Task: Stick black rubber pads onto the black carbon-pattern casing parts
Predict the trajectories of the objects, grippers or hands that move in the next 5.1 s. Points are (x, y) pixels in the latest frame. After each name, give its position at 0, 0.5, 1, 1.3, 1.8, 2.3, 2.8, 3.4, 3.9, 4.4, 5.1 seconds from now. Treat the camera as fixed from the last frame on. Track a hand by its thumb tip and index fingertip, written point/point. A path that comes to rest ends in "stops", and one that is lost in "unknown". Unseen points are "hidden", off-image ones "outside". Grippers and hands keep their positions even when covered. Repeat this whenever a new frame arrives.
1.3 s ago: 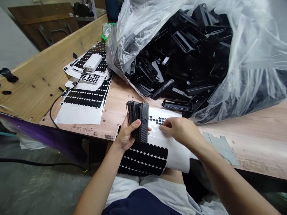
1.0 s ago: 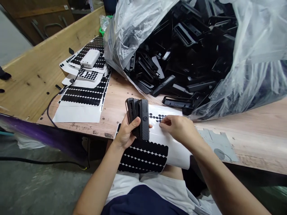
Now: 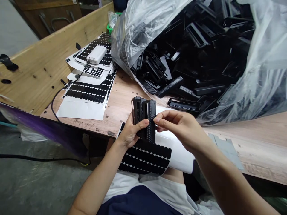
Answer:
stack of black carbon-pattern casings: (145, 118) (145, 119) (138, 116) (142, 118) (142, 119) (142, 119) (143, 119) (145, 118) (215, 189) hidden hidden
black carbon-pattern casing: (184, 105) (184, 105) (184, 105) (184, 105) (184, 105) (184, 105) (184, 105) (184, 105) (184, 105) (184, 105) (178, 108)
left hand: (150, 119)/(145, 111) (150, 119)/(146, 111) (136, 111)/(143, 114) (142, 114)/(144, 114) (143, 115)/(144, 115) (144, 116)/(144, 114) (144, 116)/(145, 112) (147, 115)/(145, 114) (171, 134)/(165, 134) (143, 125)/(142, 124) (159, 118)/(155, 121)
right hand: (149, 121)/(156, 124) (153, 117)/(159, 117) (145, 129)/(146, 133) (165, 108)/(166, 112) (155, 106)/(158, 110) (154, 108)/(156, 109) (153, 108)/(157, 109) (155, 106)/(157, 92) (206, 188)/(187, 166) (203, 124)/(189, 115) (199, 120)/(189, 122)

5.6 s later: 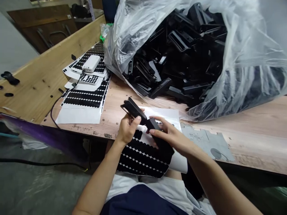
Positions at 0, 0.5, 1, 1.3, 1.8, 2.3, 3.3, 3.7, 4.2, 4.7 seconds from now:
black carbon-pattern casing: (159, 137) (154, 121) stops
left hand: (141, 115)/(144, 114) (131, 109)/(138, 120) (135, 115)/(137, 127) stops
right hand: (150, 127)/(149, 120) (142, 134)/(142, 138) (145, 101)/(147, 103) (144, 101)/(146, 104) (142, 102)/(145, 105) (140, 103)/(145, 105) (144, 120)/(149, 125) (139, 112)/(143, 115) (134, 114)/(139, 116) (134, 113)/(140, 116)

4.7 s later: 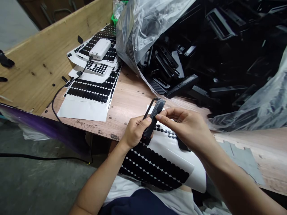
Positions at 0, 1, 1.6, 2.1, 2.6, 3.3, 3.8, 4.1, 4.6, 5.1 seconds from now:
black carbon-pattern casing: (153, 118) (147, 112) (138, 108) (140, 108) stops
black carbon-pattern casing: (183, 143) (163, 121) (152, 113) (154, 114) (153, 115) (154, 115) (154, 119) stops
left hand: (152, 116)/(151, 131) (160, 120)/(156, 115) (150, 111)/(150, 105) (153, 113)/(152, 113) (154, 114)/(151, 111) (153, 113)/(152, 111) (152, 115)/(153, 112) (152, 115)/(153, 113) (152, 115)/(152, 111) (152, 115)/(152, 111)
right hand: (152, 116)/(158, 119) (170, 120)/(162, 111) (173, 129)/(175, 132) (158, 115)/(161, 117) (156, 115)/(159, 117) (152, 135)/(154, 139) (170, 107)/(173, 111) (169, 104)/(170, 109) (167, 103)/(168, 106) (166, 103)/(168, 107)

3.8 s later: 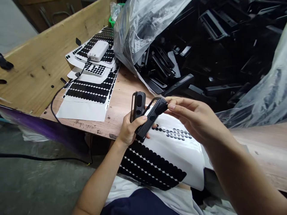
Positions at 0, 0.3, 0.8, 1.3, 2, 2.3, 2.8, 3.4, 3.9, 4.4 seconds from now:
black carbon-pattern casing: (138, 108) (138, 107) (139, 107) (138, 107) (139, 108) (138, 108) (131, 105) (134, 107) stops
black carbon-pattern casing: (151, 118) (150, 117) (150, 116) (150, 117) (150, 118) (150, 118) (144, 110) (143, 111) stops
black carbon-pattern casing: (178, 85) (178, 85) (178, 85) (178, 85) (178, 85) (178, 85) (177, 83) (150, 118) (147, 116) (148, 115)
left hand: (149, 114)/(150, 111) (149, 114)/(151, 112) (149, 114)/(150, 110) (149, 114)/(150, 110) (150, 114)/(150, 111) (150, 114)/(148, 109) (144, 109)/(143, 109) (145, 113)/(143, 103) (150, 112)/(143, 108) (146, 108)/(146, 109)
right hand: (166, 105)/(169, 109) (165, 103)/(166, 108) (163, 102)/(164, 105) (162, 102)/(164, 106) (161, 102)/(163, 104) (160, 105)/(164, 92) (168, 86)/(177, 91) (149, 133)/(151, 96) (152, 118)/(154, 109) (167, 130)/(165, 132)

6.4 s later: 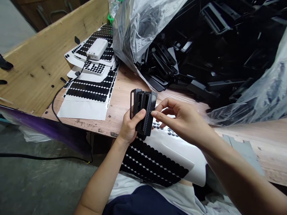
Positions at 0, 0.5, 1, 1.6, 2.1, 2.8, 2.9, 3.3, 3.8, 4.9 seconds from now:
black carbon-pattern casing: (136, 107) (132, 105) (139, 107) (139, 106) (139, 107) (139, 107) (139, 107) (143, 110) outside hidden
black carbon-pattern casing: (142, 111) (137, 108) (143, 113) (144, 112) (143, 113) (143, 113) (143, 113) (147, 116) outside hidden
black carbon-pattern casing: (149, 114) (143, 109) (148, 117) (148, 117) (148, 118) (149, 118) (148, 117) (154, 123) outside hidden
sheet of black oval pads: (153, 162) (153, 162) (153, 162) (153, 162) (153, 162) (153, 162) (153, 162) (153, 162) (158, 167) (175, 160)
white sheet of small round black pads: (169, 131) (169, 131) (169, 131) (169, 131) (169, 131) (169, 131) (169, 131) (169, 131) (169, 131) (197, 132)
left hand: (147, 107)/(146, 110) (139, 102)/(146, 107) (145, 108)/(150, 110) (145, 108)/(150, 111) (146, 109)/(149, 111) (146, 109)/(149, 110) (145, 109)/(149, 110) (151, 113)/(146, 101) (161, 145)/(167, 134) (207, 161)/(208, 151)
right hand: (145, 114)/(157, 114) (147, 134)/(148, 138) (161, 97)/(165, 103) (157, 100)/(161, 103) (155, 101)/(159, 103) (157, 102)/(160, 101) (156, 103)/(160, 91) (149, 102)/(150, 91) outside/(242, 194) (188, 142)/(182, 144)

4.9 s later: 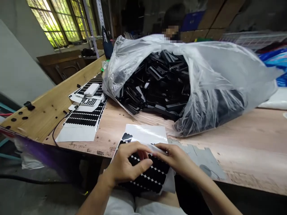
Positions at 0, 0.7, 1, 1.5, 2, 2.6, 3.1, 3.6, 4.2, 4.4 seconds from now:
black carbon-pattern casing: hidden hidden (138, 127) (130, 134) (133, 137) (129, 136) (125, 133) (116, 132) (123, 129) (122, 129)
black carbon-pattern casing: hidden (140, 98) (149, 127) (130, 154) (147, 150) (143, 138) (135, 143) (122, 140) (129, 134) (130, 134)
sheet of black oval pads: (143, 167) (134, 168) (136, 173) stops
left hand: (149, 159)/(152, 152) (132, 141)/(137, 146) (129, 136)/(139, 134) (130, 138)/(133, 135) (126, 138)/(135, 130) (125, 138)/(135, 134) (131, 142)/(134, 128) (117, 139)/(128, 138) (127, 132)/(135, 133) (127, 129)/(135, 132)
right hand: (152, 152)/(152, 155) (141, 103)/(139, 96) (150, 130)/(150, 125) (135, 157)/(134, 147) (154, 142)/(146, 138) (144, 133)/(137, 124) (141, 131)/(142, 137) (147, 136)/(148, 137) (144, 135)/(144, 137) (144, 135)/(144, 137)

